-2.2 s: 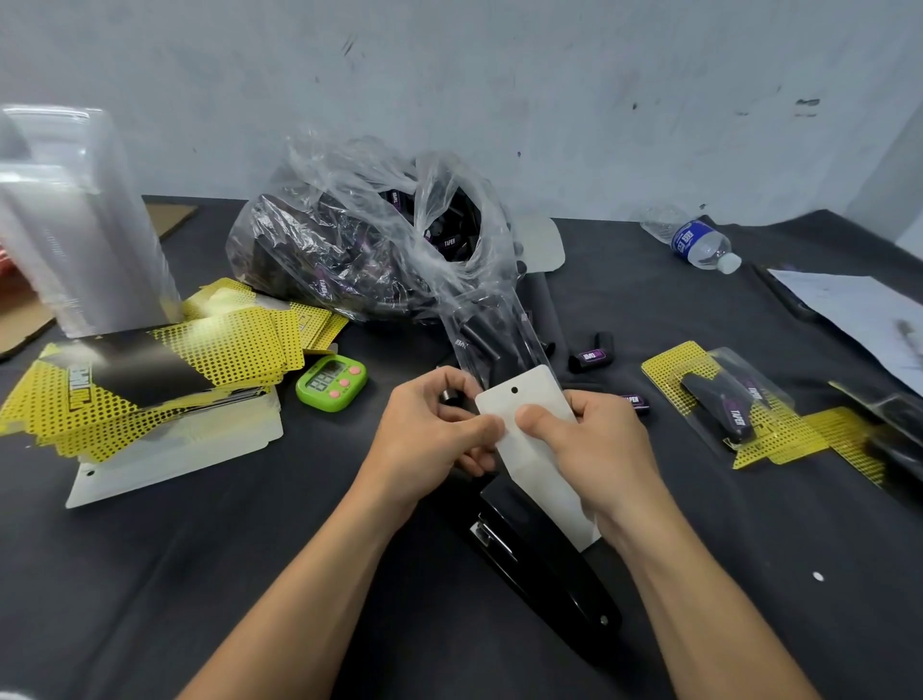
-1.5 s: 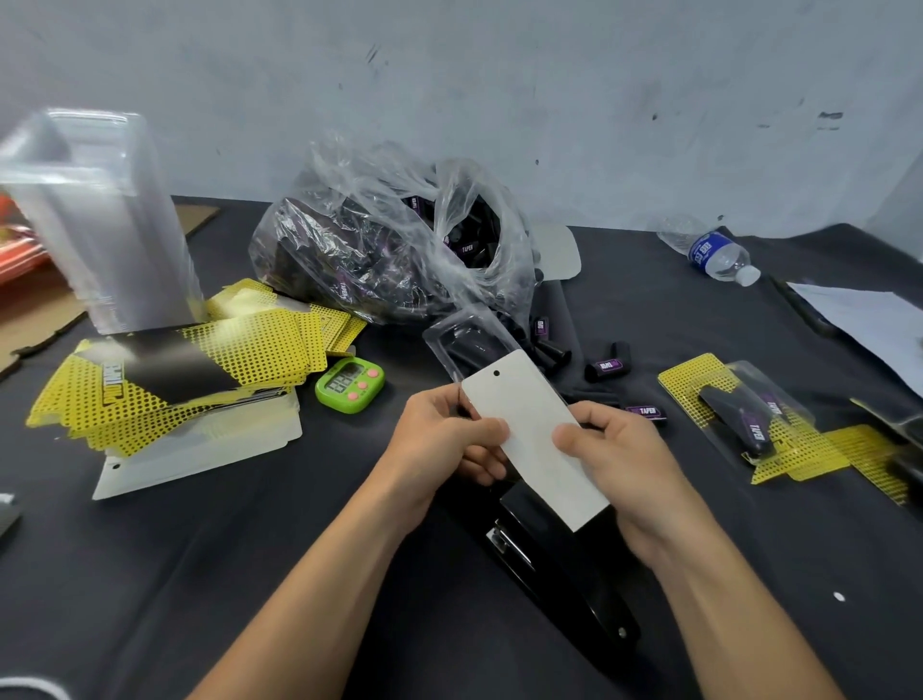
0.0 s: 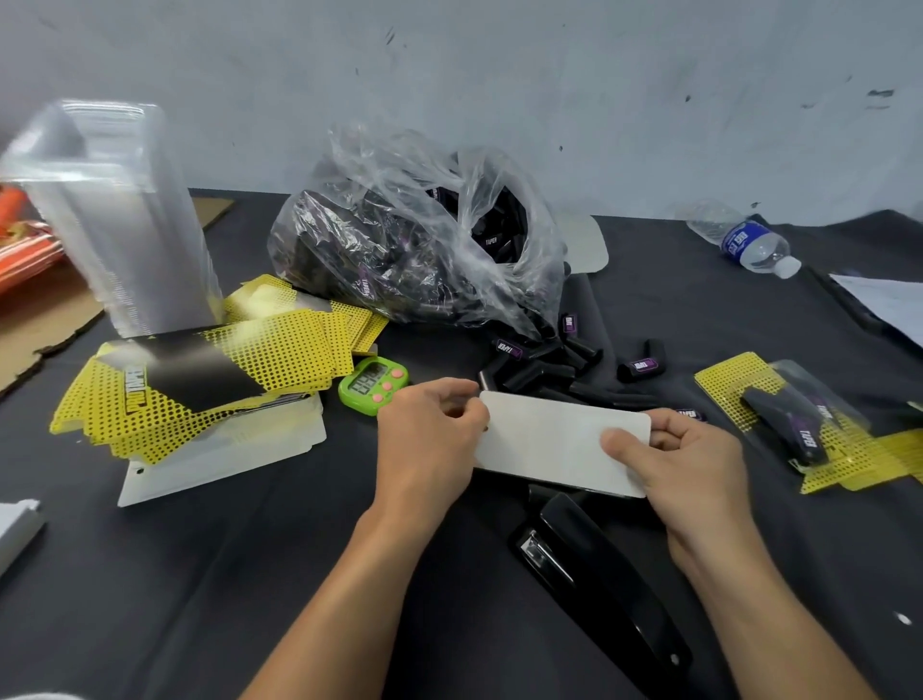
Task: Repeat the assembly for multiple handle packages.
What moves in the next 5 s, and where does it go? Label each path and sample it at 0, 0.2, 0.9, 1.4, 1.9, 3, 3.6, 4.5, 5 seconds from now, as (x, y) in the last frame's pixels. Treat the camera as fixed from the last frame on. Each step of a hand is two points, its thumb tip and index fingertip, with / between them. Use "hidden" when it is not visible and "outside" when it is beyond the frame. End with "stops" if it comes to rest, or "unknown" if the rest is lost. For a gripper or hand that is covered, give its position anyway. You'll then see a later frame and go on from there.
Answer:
yellow carded blister pack with black handle: (560, 443) (562, 442) (561, 441) (558, 443) (563, 397) (584, 407) (560, 401) (485, 387) (486, 390)
black stapler: (603, 595) (603, 595) (603, 595) (603, 595) (603, 595) (603, 595) (603, 595) (574, 549) (646, 477)
left hand: (474, 398)/(482, 387) (475, 401)/(485, 388) (486, 415)/(488, 396) (488, 408)/(491, 406) (479, 366)/(492, 363) (564, 411)/(546, 378) (551, 415)/(559, 389) (478, 376)/(459, 375) (478, 376)/(467, 372)
right hand: (596, 436)/(609, 414) (601, 440)/(614, 421) (608, 430)/(606, 417) (603, 432)/(605, 419) (618, 428)/(609, 421) (591, 455)/(583, 409) (580, 454)/(567, 420) (575, 611)/(601, 561) (642, 518)/(643, 462)

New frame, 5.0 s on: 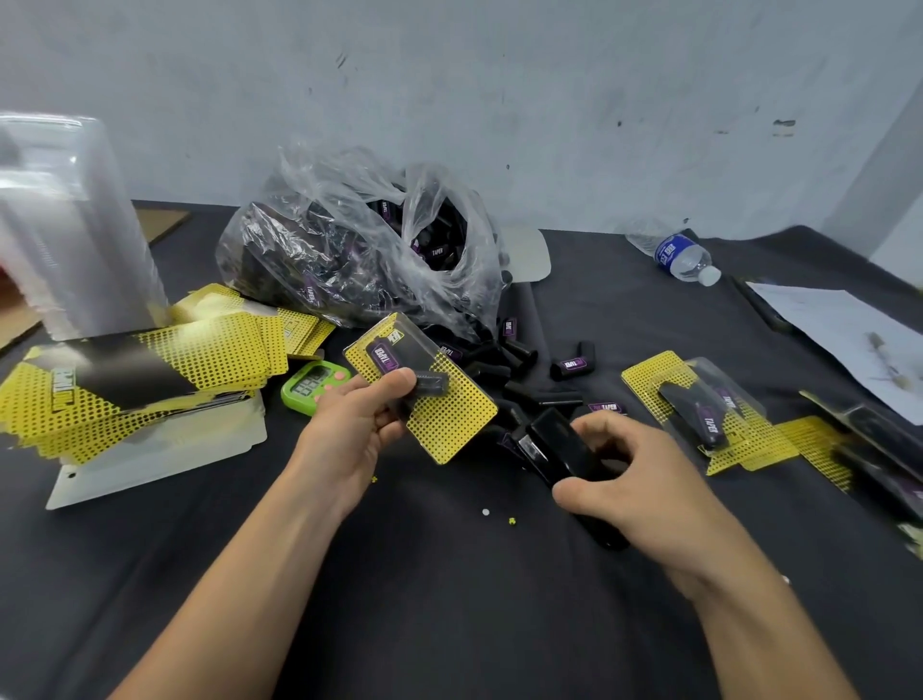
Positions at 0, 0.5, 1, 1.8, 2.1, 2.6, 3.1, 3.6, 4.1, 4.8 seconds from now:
yellow carded blister pack with black handle: (420, 387) (411, 372) (426, 364) (440, 371) (442, 373) (448, 377) (403, 375) (483, 384) (623, 416) (872, 511)
black stapler: (562, 462) (527, 466) (505, 483) (504, 490) (507, 490) (514, 497) (459, 520) (496, 547) stops
yellow carded blister pack with black handle: (688, 411) (688, 411) (688, 411) (688, 411) (688, 411) (688, 411) (688, 411) (688, 411) (688, 411) (710, 419)
left hand: (412, 374)/(402, 371) (402, 365)/(397, 360) (428, 386)/(429, 352) (440, 389)/(444, 358) (439, 392)/(444, 362) (448, 400)/(450, 370) (392, 362)/(390, 363) (494, 388)/(485, 369) (603, 344)/(600, 352) (668, 426)/(736, 405)
right hand: (551, 495)/(555, 446) (520, 554)/(517, 423) (484, 566)/(488, 437) (476, 557)/(481, 445) (479, 552)/(485, 450) (479, 532)/(492, 455) (445, 551)/(453, 483) (500, 435)/(490, 417) (671, 448)/(671, 428) outside

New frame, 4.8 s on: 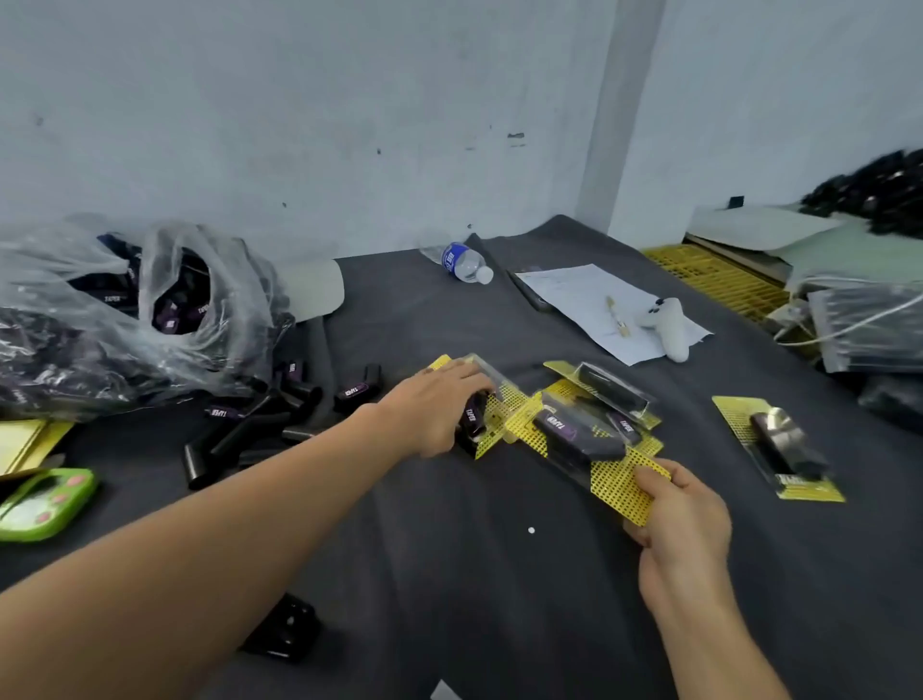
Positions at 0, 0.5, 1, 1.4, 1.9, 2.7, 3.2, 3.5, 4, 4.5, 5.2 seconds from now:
yellow carded blister pack with black handle: (584, 450) (508, 459) (479, 451) (480, 440) (476, 444) (492, 507) (455, 461) (449, 463) (455, 482) (436, 506) (436, 513)
yellow carded blister pack with black handle: (473, 410) (418, 355) (405, 345) (405, 345) (405, 345) (405, 345) (405, 345) (405, 345) (405, 345) (374, 358) (458, 403)
yellow carded blister pack with black handle: (494, 395) (494, 395) (493, 393) (541, 417) (511, 414) (488, 436) (504, 434) (502, 436) (501, 354) (515, 356) (515, 356)
left hand: (441, 426)/(493, 390) (441, 319)/(384, 275) (439, 390)/(450, 342) (423, 383)/(452, 378) (412, 412)/(433, 383) (441, 507)/(438, 439) (390, 461)/(426, 410) (365, 448)/(417, 425) (386, 435)/(408, 418) (371, 445)/(404, 438) (420, 483)/(426, 437)
right hand: (634, 468)/(630, 457) (550, 451)/(550, 444) (489, 471)/(512, 433) (498, 457)/(516, 416) (484, 450)/(508, 416) (503, 465)/(527, 392) (527, 470)/(538, 408) (524, 465)/(534, 415) (486, 368)/(511, 326) (369, 374)/(388, 365) (467, 425)/(444, 353)

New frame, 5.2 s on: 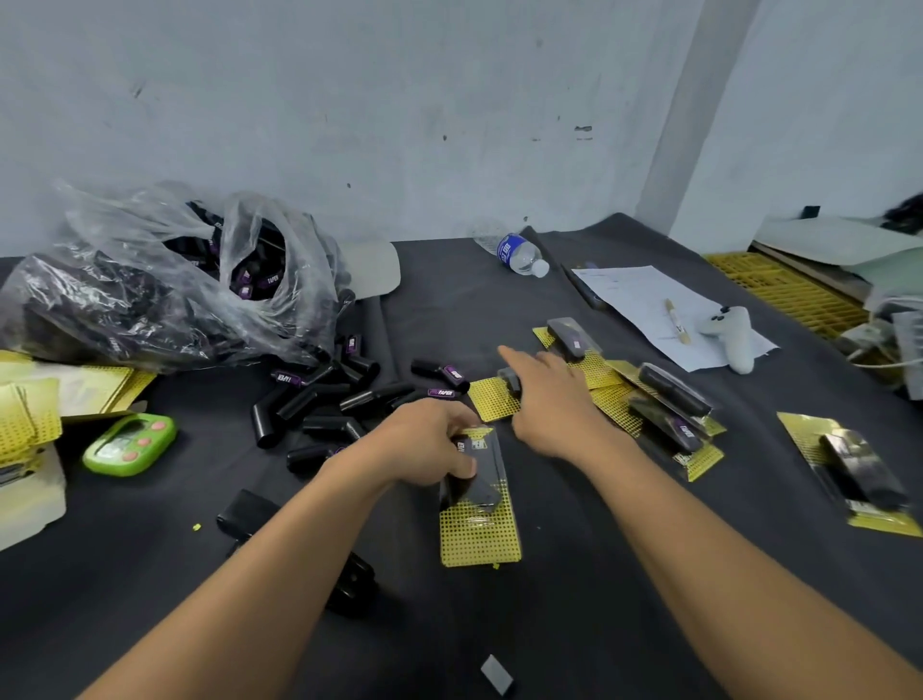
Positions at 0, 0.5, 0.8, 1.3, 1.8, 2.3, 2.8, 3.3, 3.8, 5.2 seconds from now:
yellow carded blister pack with black handle: (479, 498) (466, 610) (459, 572) (496, 505) (489, 478) stops
yellow carded blister pack with black handle: (508, 393) (581, 486) (572, 484) (536, 455) (520, 472) stops
clear plastic blister shell: hidden hidden hidden hidden hidden hidden hidden outside outside (167, 360)
left hand: (472, 465)/(478, 422) (493, 541)/(503, 431) (499, 569)/(498, 488) (508, 448)/(460, 439) (272, 378)/(291, 365) outside outside outside outside (111, 308)/(129, 310)
right hand: (518, 415)/(501, 341) (621, 465)/(552, 451) (558, 485)/(564, 412) (526, 456)/(535, 419) (354, 467)/(321, 444) outside outside outside outside (220, 402)/(189, 413)

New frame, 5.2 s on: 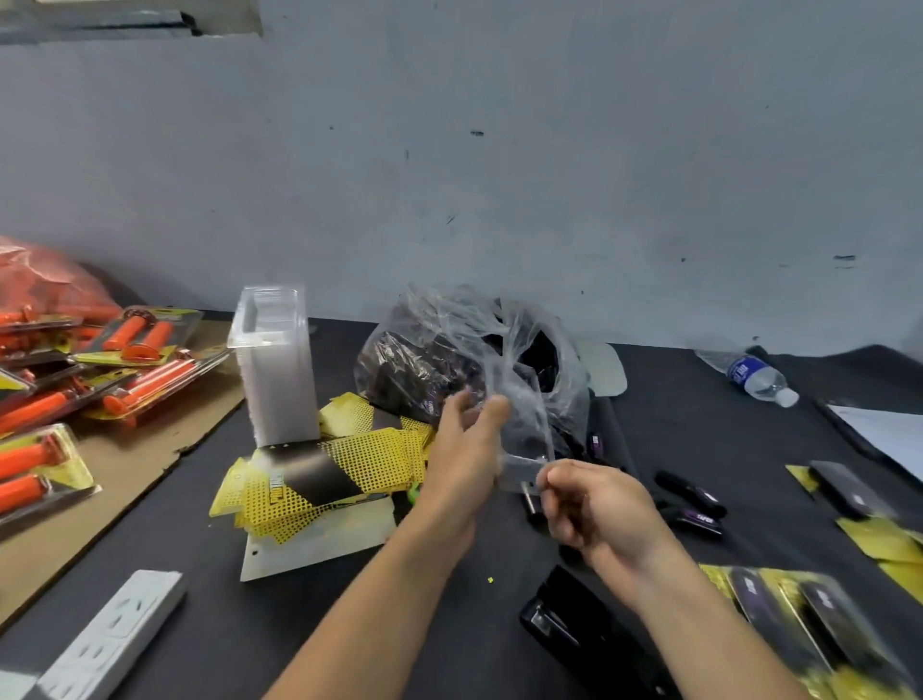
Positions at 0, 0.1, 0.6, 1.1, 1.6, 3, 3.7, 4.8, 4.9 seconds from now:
clear plastic blister shell: (519, 440) (517, 461) (490, 504) (510, 520) (599, 599) (515, 561) (519, 573) (544, 601) (537, 590)
black angled handle: hidden hidden (561, 486) (652, 486) (638, 540) (579, 576) (604, 568) (583, 564) (574, 568)
left hand: (499, 396)/(495, 396) (491, 408)/(524, 418) (464, 448)/(503, 462) (496, 455)/(547, 479) (621, 583)/(630, 563) (505, 497)/(547, 518) (511, 501)/(547, 529) (543, 521)/(578, 566) (532, 514)/(570, 552)
right hand: (544, 482)/(534, 488) (548, 512)/(542, 527) (567, 509)/(550, 463) (678, 501)/(675, 485) (660, 566)/(661, 537) (570, 589)/(572, 560) (606, 572)/(600, 547) (594, 574)/(597, 557) (580, 586)/(586, 580)

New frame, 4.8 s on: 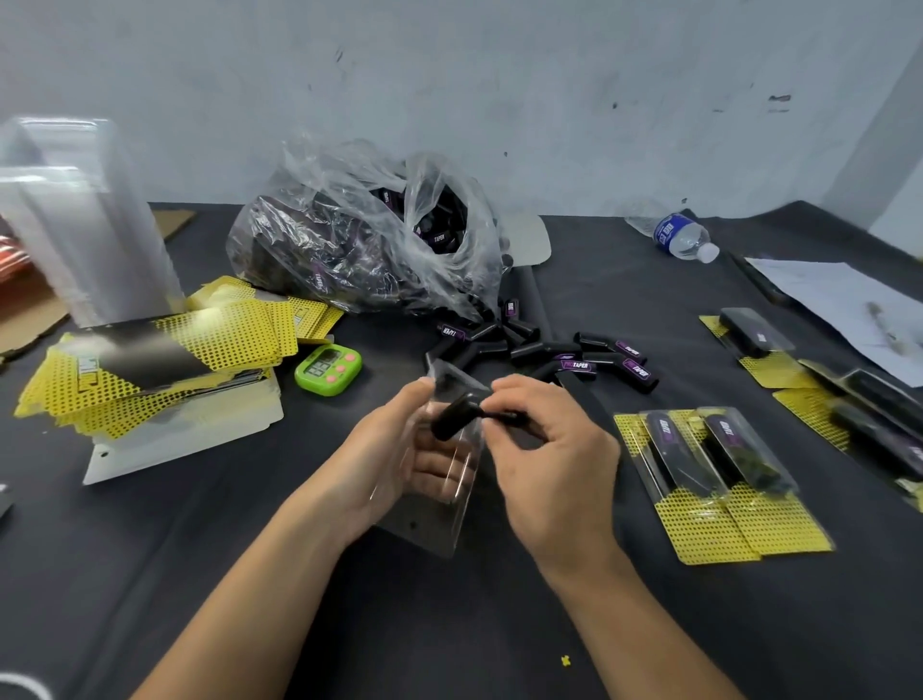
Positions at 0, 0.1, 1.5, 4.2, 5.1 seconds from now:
clear plastic blister shell: (438, 459) (433, 450) (442, 444) (391, 404) (382, 372)
black angled handle: (473, 414) (464, 420) (450, 427) (381, 370) (377, 375)
yellow backing card with white back: hidden hidden hidden (376, 276) (454, 493)
left hand: (435, 378)/(477, 421) (424, 374)/(470, 410) (433, 369)/(480, 394) (389, 398)/(392, 363) (345, 357)/(388, 354)
right hand: (487, 424)/(486, 404) (473, 438)/(474, 428) (474, 385)/(483, 387) (427, 310)/(393, 297) (495, 468)/(511, 504)

